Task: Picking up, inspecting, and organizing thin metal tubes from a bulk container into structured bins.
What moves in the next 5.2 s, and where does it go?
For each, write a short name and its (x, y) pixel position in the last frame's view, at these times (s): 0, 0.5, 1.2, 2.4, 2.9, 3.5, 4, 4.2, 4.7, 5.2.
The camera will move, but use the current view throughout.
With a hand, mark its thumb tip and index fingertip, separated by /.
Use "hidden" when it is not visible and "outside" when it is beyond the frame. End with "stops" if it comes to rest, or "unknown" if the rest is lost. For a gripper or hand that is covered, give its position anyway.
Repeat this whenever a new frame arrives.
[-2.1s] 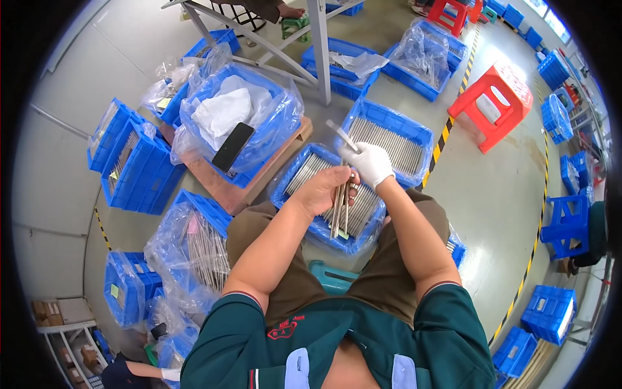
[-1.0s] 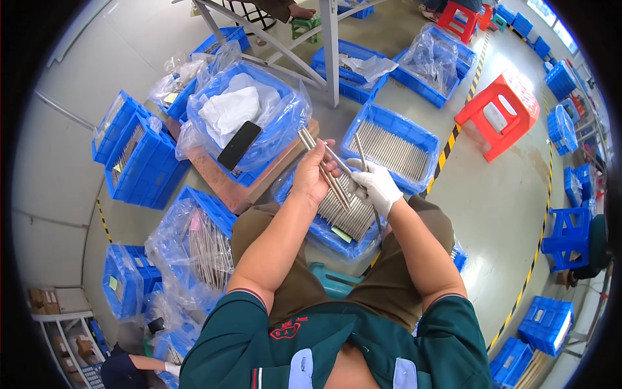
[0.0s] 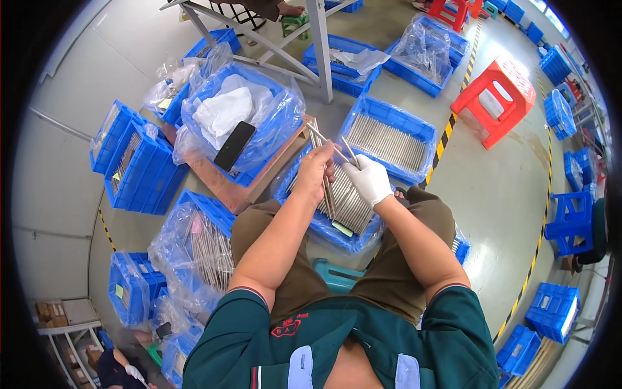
bunch of thin metal tubes: (324, 171) (335, 180) (351, 203) (325, 171) (322, 175) (326, 173) (324, 177) (339, 187) (338, 189) (352, 197)
left hand: (330, 143)/(339, 150) (340, 150)/(350, 155) (360, 181)/(365, 195) (316, 141)/(328, 146) (321, 147)/(331, 152) (325, 142)/(337, 148) (332, 148)/(340, 157) (352, 166)/(357, 177) (340, 166)/(348, 177) (355, 175)/(362, 187)
right hand: (345, 164)/(348, 168) (345, 155)/(343, 167) (402, 111)/(399, 122) (342, 168)/(335, 155) (347, 162)/(341, 175) (346, 165)/(346, 179) (350, 139)/(350, 155) (352, 128)/(354, 146) (368, 138)/(368, 150) (351, 167)/(359, 181)

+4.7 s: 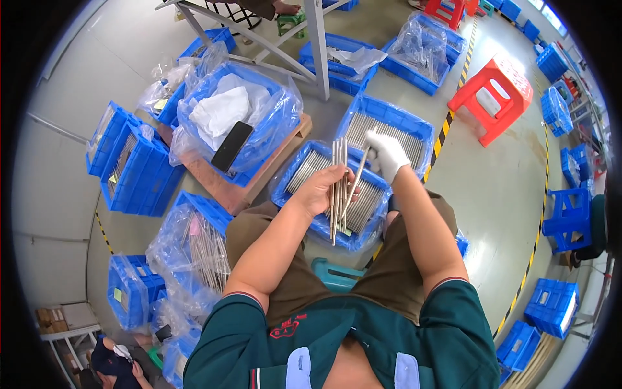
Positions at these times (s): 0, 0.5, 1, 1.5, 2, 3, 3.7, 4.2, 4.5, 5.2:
bunch of thin metal tubes: (339, 189) (353, 196) (398, 131) (361, 136) (359, 139) hidden hidden hidden hidden hidden
bunch of thin metal tubes: hidden hidden hidden hidden hidden hidden hidden hidden (352, 196) (351, 183)
small metal ring gauge: hidden hidden (342, 178) (321, 165) (320, 161) (314, 163) (299, 156) (287, 153) (291, 155) hidden
left hand: (341, 166)/(349, 176) (355, 174)/(363, 185) (338, 171)/(346, 181) (319, 162)/(328, 169) (317, 158)/(327, 166) (311, 158)/(322, 170) (296, 148)/(312, 156) (277, 148)/(296, 156) (279, 150)/(298, 158) (283, 138)/(294, 144)
right hand: (368, 137)/(368, 148) (351, 165)/(359, 180) (412, 113)/(406, 118) (364, 122)/(360, 125) (360, 133)/(366, 138) (352, 135)/(357, 138) (348, 206)/(353, 210) (337, 201)/(346, 206) (347, 204)/(349, 207) (344, 185)/(346, 192)

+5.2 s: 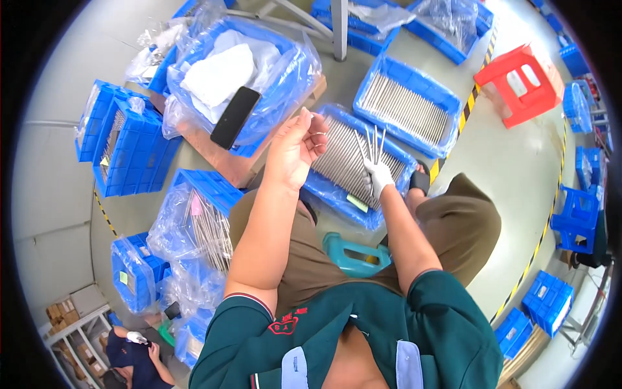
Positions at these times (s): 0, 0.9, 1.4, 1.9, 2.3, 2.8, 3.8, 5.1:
bunch of thin metal tubes: (373, 158) (382, 119) (401, 115) (429, 101) (478, 92) (399, 110) (390, 129) (436, 103)
left hand: (303, 114)/(317, 121) (343, 117)/(358, 116) (372, 122)/(383, 124) (387, 138)/(397, 157) (402, 177)/(404, 193) (398, 165)/(403, 178) (331, 107)/(349, 111) (400, 165)/(403, 184)
right hand: (365, 160)/(368, 167) (373, 142)/(371, 137) (385, 133)/(384, 131) (412, 111)/(416, 120) (454, 87)/(450, 94) (382, 128)/(385, 130) (385, 149)/(384, 147) (419, 97)/(416, 108)

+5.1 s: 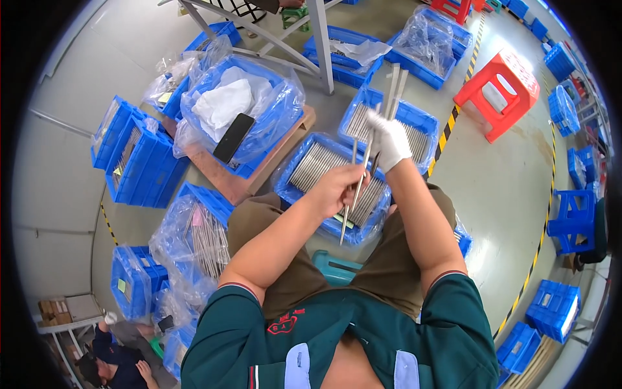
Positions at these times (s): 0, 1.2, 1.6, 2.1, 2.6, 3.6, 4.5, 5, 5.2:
bunch of thin metal tubes: (389, 112) (351, 135) (348, 138) (351, 134) (352, 132) (368, 153) (343, 163) (317, 159) (323, 161)
left hand: (358, 164)/(363, 180) (302, 124)/(314, 131) (299, 122)/(314, 126) (303, 122)/(319, 125) (330, 138)/(338, 145) (359, 158)/(365, 173) (334, 154)/(346, 167) (307, 128)/(320, 134) (317, 129)/(330, 135)
right hand: (373, 109)/(372, 119) (349, 142)/(348, 152) (346, 150)/(347, 154) (348, 150)/(349, 152) (346, 141)/(348, 146) (372, 108)/(373, 122) (341, 131)/(344, 145) (348, 150)/(345, 158) (346, 151)/(345, 156)

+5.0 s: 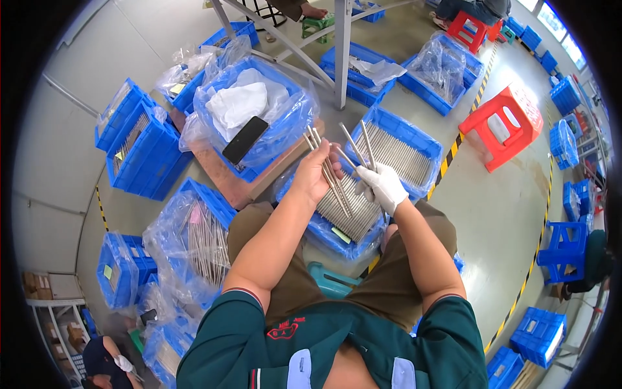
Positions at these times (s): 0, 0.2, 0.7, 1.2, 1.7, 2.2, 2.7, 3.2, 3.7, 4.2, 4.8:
bunch of thin metal tubes: (329, 173) (335, 176) (329, 179) (333, 178) (341, 183) (338, 184) (341, 192) (347, 202) (340, 199) (325, 172) (328, 171)
left hand: (324, 141)/(335, 149) (334, 144)/(345, 151) (335, 149)/(341, 159) (336, 146)/(346, 151) (346, 152)/(355, 157) (343, 154)/(351, 161) (355, 169)/(358, 182) (356, 177)/(360, 191) (350, 166)/(357, 179) (314, 135)/(328, 141) (313, 136)/(328, 141)
right hand: (360, 167)/(357, 175) (359, 168)/(356, 173) (357, 172)/(350, 175) (360, 172)/(363, 178) (359, 165)/(359, 171) (352, 162)/(351, 170) (373, 143)/(371, 153) (410, 125)/(409, 138) (352, 153)/(355, 166) (357, 173)/(356, 185) (354, 177)/(350, 172)

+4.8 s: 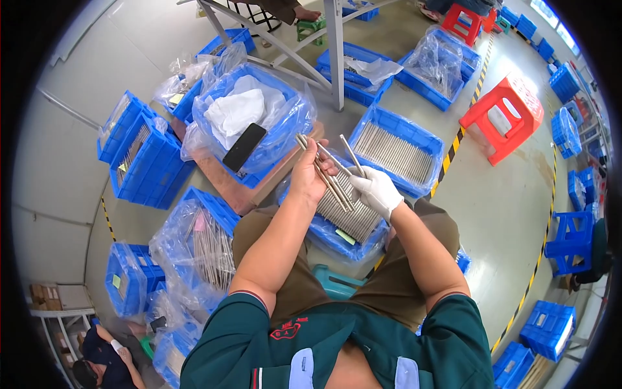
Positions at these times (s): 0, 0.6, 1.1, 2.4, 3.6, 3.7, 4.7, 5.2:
bunch of thin metal tubes: (326, 174) (339, 183) (352, 214) (328, 176) (329, 182) stops
left hand: (309, 140)/(324, 144) (340, 160)/(347, 169) (362, 187)/(367, 202) (314, 141)/(327, 147) (328, 150)/(339, 154) stops
right hand: (351, 179)/(348, 173) (359, 158)/(356, 164) (405, 120)/(401, 131) (352, 181)/(344, 168) (349, 174)/(345, 183) (350, 173)/(346, 183) (340, 166)/(337, 178) (342, 171)/(336, 178)

